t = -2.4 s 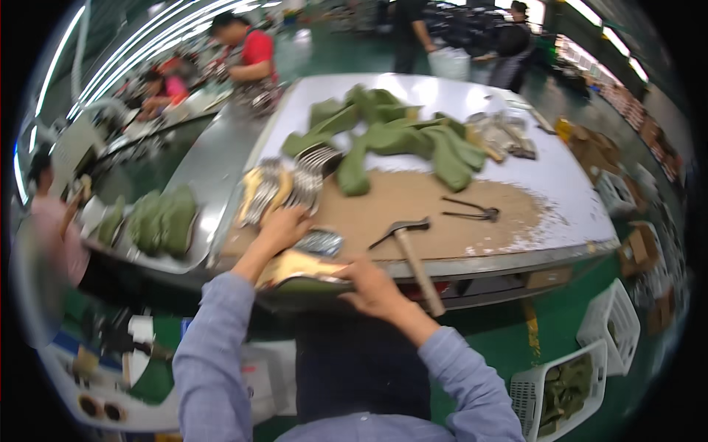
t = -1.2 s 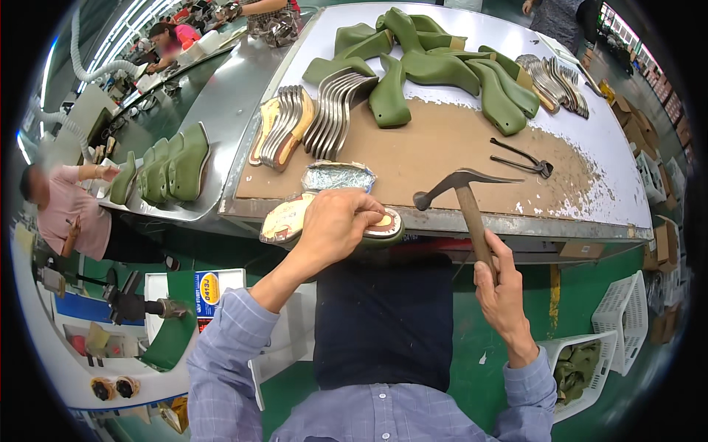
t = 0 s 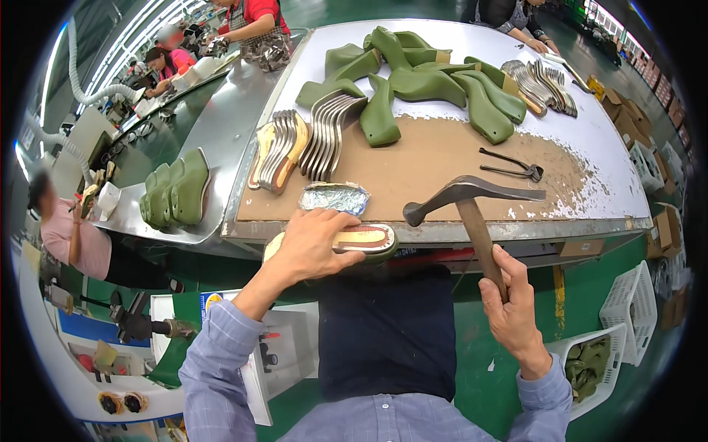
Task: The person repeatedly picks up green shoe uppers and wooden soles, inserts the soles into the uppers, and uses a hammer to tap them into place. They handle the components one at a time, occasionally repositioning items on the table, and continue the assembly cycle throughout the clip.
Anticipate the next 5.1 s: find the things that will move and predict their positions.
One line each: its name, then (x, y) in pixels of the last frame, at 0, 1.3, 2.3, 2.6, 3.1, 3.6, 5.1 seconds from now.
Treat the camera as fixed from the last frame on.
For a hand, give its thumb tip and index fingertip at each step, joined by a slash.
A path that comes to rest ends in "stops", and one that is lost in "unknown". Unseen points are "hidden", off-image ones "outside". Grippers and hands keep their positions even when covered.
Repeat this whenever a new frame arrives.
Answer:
wooden-handled hammer: (473, 227) (488, 195) (449, 173) (451, 172) (450, 174) (445, 173) (422, 232)
green shoe last with insole: (332, 241) (326, 248) (169, 173) (219, 180) (218, 174) (209, 180) (283, 167)
left hand: (360, 257)/(353, 223) (361, 258)/(349, 226) (182, 164)/(161, 171) (237, 204)/(216, 201) (211, 198)/(198, 179) (312, 145)/(308, 127) (264, 153)/(289, 151)
right hand: (479, 286)/(489, 249) (484, 263)/(498, 230) (472, 207)/(469, 189) (474, 208)/(471, 187) (471, 212)/(469, 191) (468, 216)/(466, 194) (411, 294)/(403, 273)

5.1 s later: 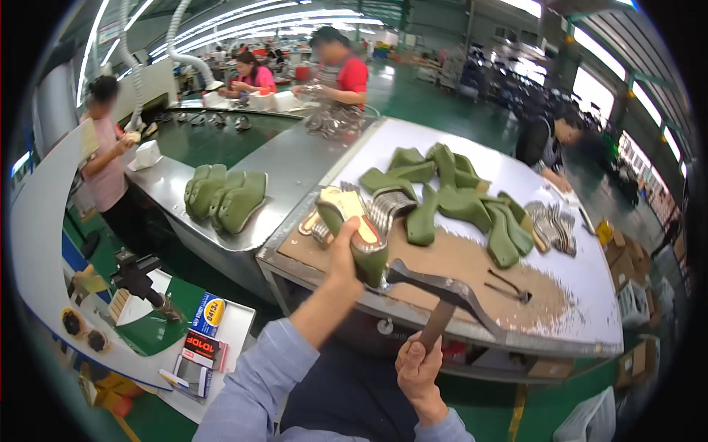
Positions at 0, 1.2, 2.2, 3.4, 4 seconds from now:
wooden-handled hammer: (442, 309) (406, 314) (372, 314) (457, 290) (457, 290)
green shoe last with insole: (354, 232) (331, 240) (312, 239) (267, 211) (267, 211)
tan and brown insole: hidden hidden hidden (397, 210) (368, 187)
left hand: (351, 216)/(364, 223) (353, 262)/(323, 227) (328, 256)/(307, 233) (379, 247)/(379, 234) (368, 216)/(361, 204)
right hand: (424, 348)/(418, 335) (429, 360)/(431, 328) (386, 356)/(387, 333) (442, 278)/(462, 262) (428, 231)/(431, 231)

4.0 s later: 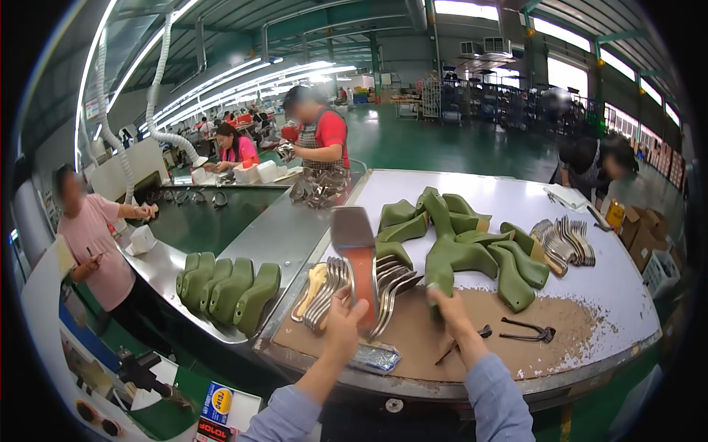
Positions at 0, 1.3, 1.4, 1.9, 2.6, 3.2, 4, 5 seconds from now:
wooden-handled hammer: (460, 344) (460, 344) (460, 344) (460, 344) (460, 344) (460, 344) (485, 367) (489, 383)
green shoe last: (439, 276) (358, 401) (354, 403) (373, 400) (363, 402) (355, 398) (362, 395) (362, 395)
tan and brown insole: (356, 263) (357, 381) (353, 389) (369, 386) (361, 387) (353, 387) (361, 386) (364, 387)
left hand: (359, 296)/(352, 281) (305, 364)/(302, 349) (307, 373)/(305, 360) (381, 346)/(375, 337) (389, 335)/(391, 327) (387, 372)/(388, 365) (398, 389)/(394, 386) (376, 409)/(386, 381)
right hand: (433, 292)/(439, 288) (401, 406)/(405, 377) (395, 409)/(395, 378) (392, 406)/(396, 378) (395, 406)/(399, 378) (392, 407)/(400, 377) (490, 403)/(497, 378) (484, 430)/(497, 403)

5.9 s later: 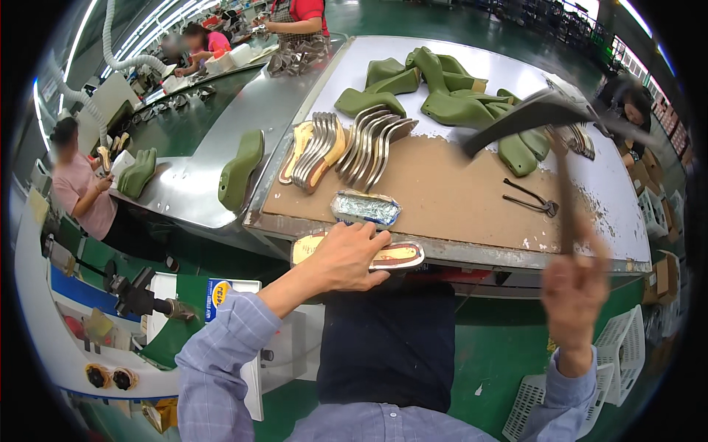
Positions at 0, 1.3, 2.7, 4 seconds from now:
wooden-handled hammer: (562, 177) (472, 200) (473, 198) (424, 204)
green shoe last: (358, 263) (366, 257) (237, 161) (312, 187)
tan and brown insole: (358, 252) (361, 241) (251, 169) (292, 151)
left hand: (384, 273)/(381, 242) (374, 262)/(378, 220) (232, 172)/(207, 168) (282, 159)/(312, 152)
right hand: (560, 265)/(583, 215) (486, 232)/(481, 207) (490, 233)/(488, 211) (447, 260)/(448, 256)

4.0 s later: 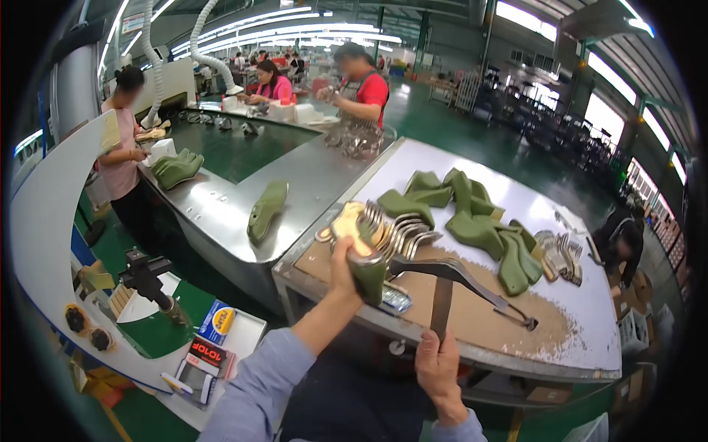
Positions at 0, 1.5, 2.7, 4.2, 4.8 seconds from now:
wooden-handled hammer: (442, 301) (478, 340) (442, 348) (391, 316) (475, 302)
green shoe last with insole: (267, 212) (267, 212) (242, 210) (319, 241) (268, 213)
green shoe last: (365, 265) (317, 214) (293, 233) stops
tan and brown insole: (355, 232) (332, 210) hidden hidden hidden
left hand: (347, 236)/(369, 239) (324, 242)/(297, 209) (232, 209)/(248, 213) (338, 254)/(310, 240) (266, 236)/(259, 212)
right hand: (448, 344)/(449, 342) (470, 373)/(460, 377) (442, 380)/(435, 385) (394, 351)/(400, 349) (475, 329)/(481, 315)

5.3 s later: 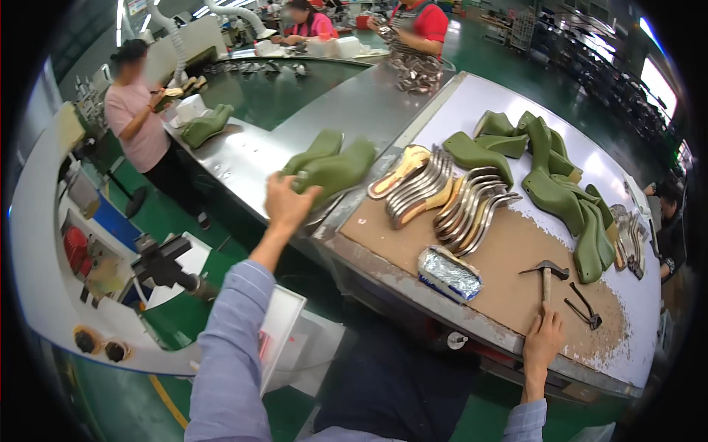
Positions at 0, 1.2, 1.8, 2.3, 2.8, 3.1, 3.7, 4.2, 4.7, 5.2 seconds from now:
green shoe last: (335, 170) (269, 142) stops
green shoe last: (586, 245) (586, 245) (586, 245) (586, 245) (544, 228) (546, 240) (400, 368) (427, 324) (433, 326) (433, 325)
tan and brown insole: (399, 170) (344, 184) (383, 223) (380, 233) (395, 257) (399, 325) (424, 331) (436, 308) (439, 310) (442, 312)
green shoe last: (602, 238) (602, 238) (595, 211) (571, 245) stops
green shoe last with tan toe: (601, 208) (601, 208) (601, 208) (589, 212) (593, 248) stops
left hand: (318, 188)/(294, 178) (320, 190)/(323, 198) (335, 229)/(347, 225) (312, 234)/(338, 221) (376, 250)/(372, 241) (370, 299)/(380, 283) (374, 340)/(414, 326) (378, 291)/(377, 270) (450, 273)/(450, 262) (456, 262)/(453, 257)
right hand: (540, 319)/(547, 304) (562, 291)/(584, 276) (594, 225)/(597, 231) (588, 231)/(592, 232) (521, 263)/(554, 234) (548, 263)/(537, 259) (418, 406)/(425, 378) (458, 348)/(481, 324) (453, 344)/(476, 323) (450, 341)/(468, 319)

